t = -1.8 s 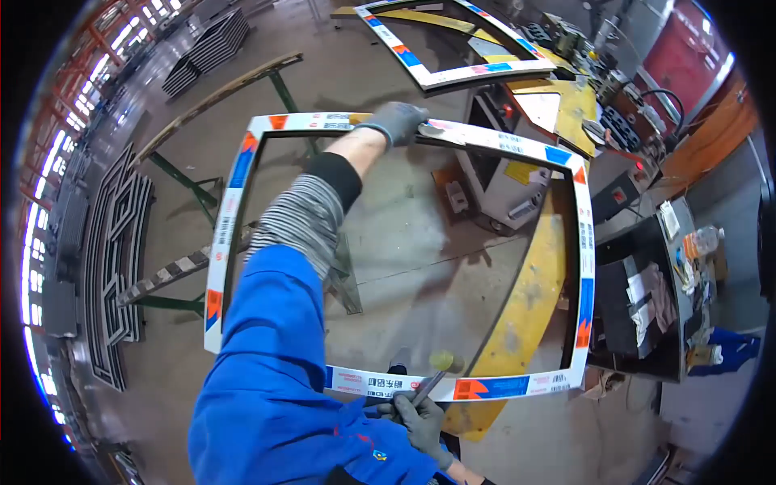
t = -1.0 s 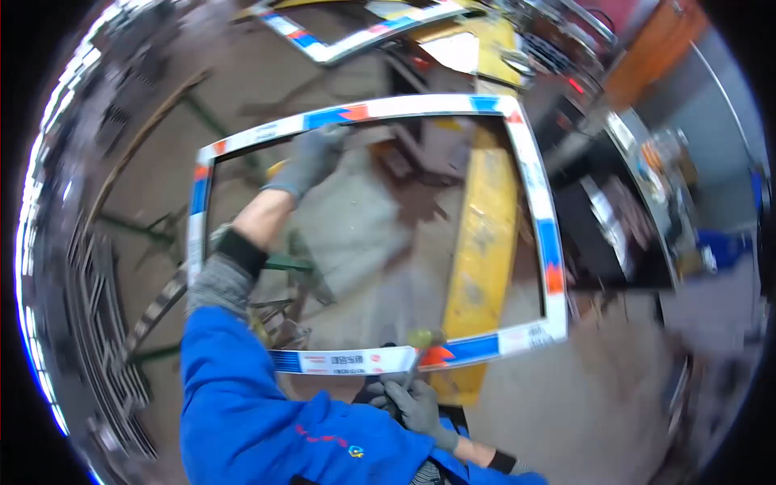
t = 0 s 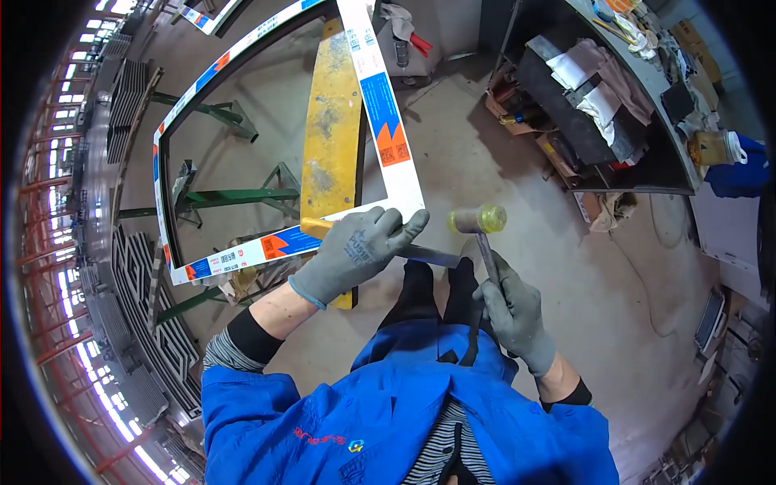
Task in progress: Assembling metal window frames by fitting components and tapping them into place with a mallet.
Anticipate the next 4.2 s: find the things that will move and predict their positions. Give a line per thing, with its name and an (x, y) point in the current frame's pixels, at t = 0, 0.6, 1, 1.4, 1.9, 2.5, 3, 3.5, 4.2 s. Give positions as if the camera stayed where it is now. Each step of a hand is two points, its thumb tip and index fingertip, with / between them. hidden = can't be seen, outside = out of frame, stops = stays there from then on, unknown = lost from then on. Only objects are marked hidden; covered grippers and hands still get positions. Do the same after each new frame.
window frame with white, blue and orange film: (279, 139) (282, 142) (281, 146) (278, 150) (273, 155) (313, 148) (353, 146) (355, 141) (325, 147)
mallet with yellow head: (486, 252) (457, 252) (455, 254) (498, 255) (486, 256) (461, 251) (449, 243) (449, 239) (446, 256)
flat metal file with yellow handle: (386, 245) (370, 246) (374, 247) (375, 246) (382, 244) (373, 243) (365, 244) (362, 243) (362, 249)
left hand: (393, 243)/(424, 215) (381, 236)/(389, 230) (383, 242)/(388, 227) (392, 242)/(390, 228) (395, 238)/(412, 222) (388, 232)/(406, 223) (370, 233)/(396, 217) (372, 224)/(388, 221) (372, 236)/(398, 227)
right hand: (492, 287)/(488, 255) (468, 283)/(468, 250) (463, 285)/(464, 254) (488, 289)/(489, 260) (487, 295)/(482, 266) (469, 276)/(448, 258) (446, 267)/(421, 253) (444, 266)/(421, 254) (450, 290)/(451, 258)

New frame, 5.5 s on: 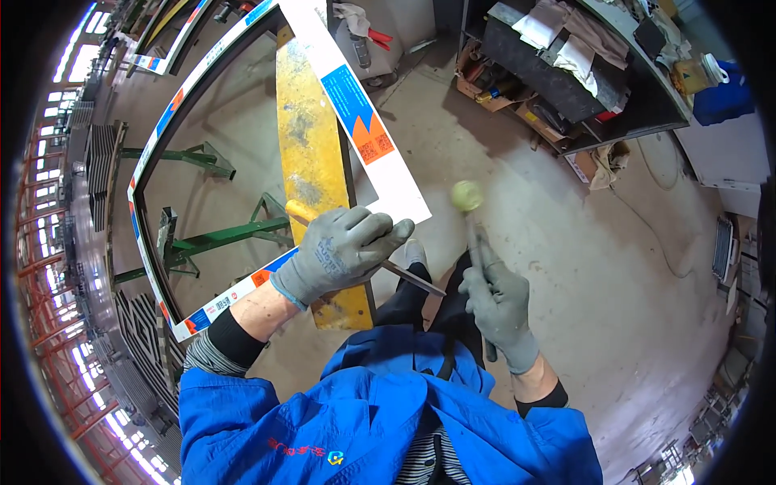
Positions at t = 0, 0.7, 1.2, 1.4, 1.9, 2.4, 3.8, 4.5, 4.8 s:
window frame with white, blue and orange film: (267, 170) (255, 168) (260, 163) (269, 156) (272, 153) (267, 155) (221, 172) (242, 171) (253, 164)
mallet with yellow head: (473, 236) (480, 274) (434, 279) (424, 283) (434, 274) (443, 268) (486, 260) (480, 236) (476, 259)
flat metal file with yellow handle: (373, 257) (372, 246) (361, 144) (378, 122) (392, 124) (392, 128) (395, 231) (384, 240) (386, 240)
left hand: (375, 253)/(410, 226) (385, 247)/(422, 224) (365, 146)/(391, 123) (385, 132)/(395, 118) (398, 132)/(399, 120) (391, 134)/(405, 118) (408, 237)/(425, 223) (404, 240)/(417, 222) (398, 237)/(417, 220)
right hand: (470, 275)/(471, 241) (478, 305)/(469, 282) (434, 305)/(415, 286) (419, 304)/(405, 283) (424, 291)/(414, 265) (431, 294)/(428, 266) (481, 290)/(487, 257) (475, 277)/(482, 243) (462, 294)/(466, 267)

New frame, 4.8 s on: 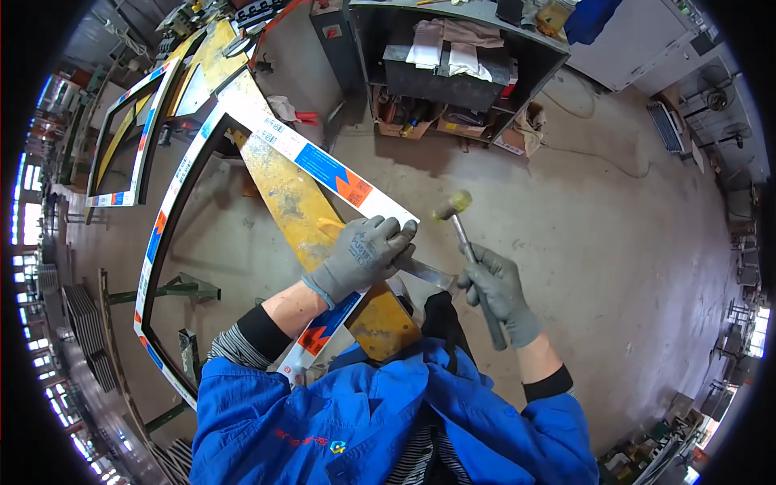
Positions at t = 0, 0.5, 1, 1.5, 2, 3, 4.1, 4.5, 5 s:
window frame with white, blue and orange film: (267, 242) (266, 244) (272, 236) (269, 239) (260, 249) (262, 235) (226, 247) (221, 232) (217, 250)
mallet with yellow head: (464, 239) (440, 271) (478, 266) (473, 236) (481, 190) (421, 153) (345, 96) (247, 129) (195, 142)
flat metal file with yellow handle: (394, 257) (374, 205) (372, 236) (392, 257) (396, 325) (429, 253) (425, 252) (441, 264) (467, 277)
left hand: (401, 252)/(409, 230) (380, 204)/(385, 190) (385, 233)/(392, 207) (402, 256)/(415, 221) (395, 317)/(385, 290) (420, 236)/(426, 230) (427, 228)/(439, 232) (440, 235)/(446, 241) (457, 249)/(471, 253)
right hand: (468, 267)/(460, 250) (442, 296)/(429, 282) (473, 292)/(465, 276) (477, 257)/(466, 243) (495, 207)/(481, 200) (453, 147)/(431, 156) (372, 102)/(364, 108) (268, 122)/(274, 124) (211, 131)/(203, 137)

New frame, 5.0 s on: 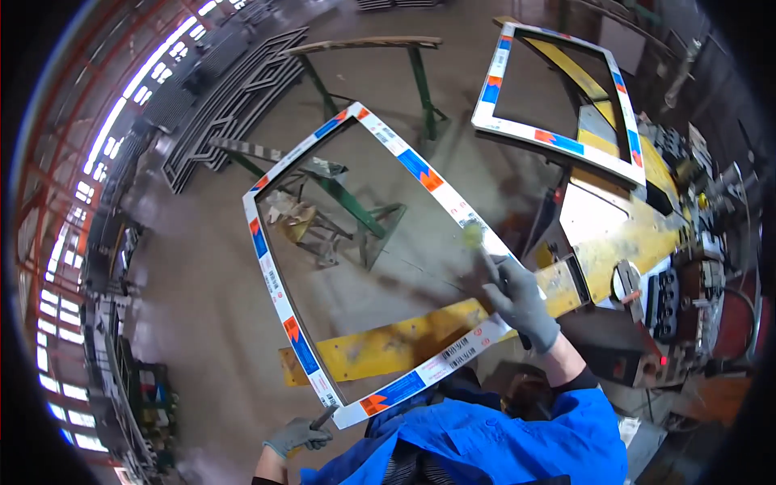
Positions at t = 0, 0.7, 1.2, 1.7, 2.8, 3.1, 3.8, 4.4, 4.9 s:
window frame with white, blue and orange film: (376, 267) (363, 253) (337, 268) (289, 300) (221, 239) (197, 213) (176, 175) (177, 154) (187, 138)
mallet with yellow head: (487, 261) (478, 223) (463, 236) (387, 302) (265, 258) (222, 216) (201, 152) (199, 137) (207, 128)
flat metal file with yellow handle: (309, 430) (305, 378) (284, 364) (233, 356) (175, 279) (167, 265) (157, 219) (159, 185) (169, 161)
left hand: (328, 434)/(326, 438) (326, 363)/(315, 361) (298, 359)/(288, 359) (242, 358)/(237, 354) (191, 285)/(188, 279) (172, 264)/(170, 259) (161, 216)/(159, 217) (163, 182)/(161, 184) (172, 160)/(171, 161)
right hand: (489, 286)/(490, 272) (485, 248)/(488, 239) (469, 261)/(474, 256) (386, 326)/(395, 323) (264, 275)/(267, 272) (220, 231)/(222, 230) (202, 157)/(203, 155) (199, 140)/(199, 139) (206, 131)/(207, 131)

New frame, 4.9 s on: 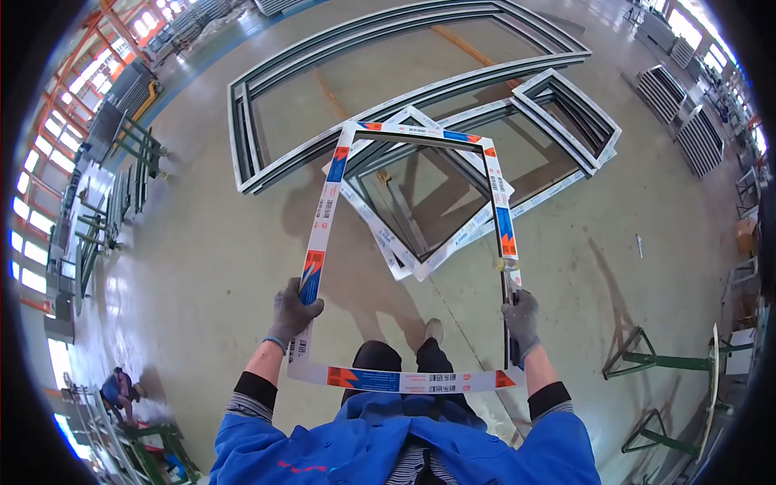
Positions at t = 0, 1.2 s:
window frame with white, blue and orange film: (412, 252) (395, 189)
mallet with yellow head: (510, 285) (445, 240)
flat metal file with yellow handle: (299, 291) (317, 216)
left hand: (319, 303)/(303, 289) (330, 218)/(325, 209)
right hand: (509, 306)/(512, 305) (440, 248)/(445, 246)

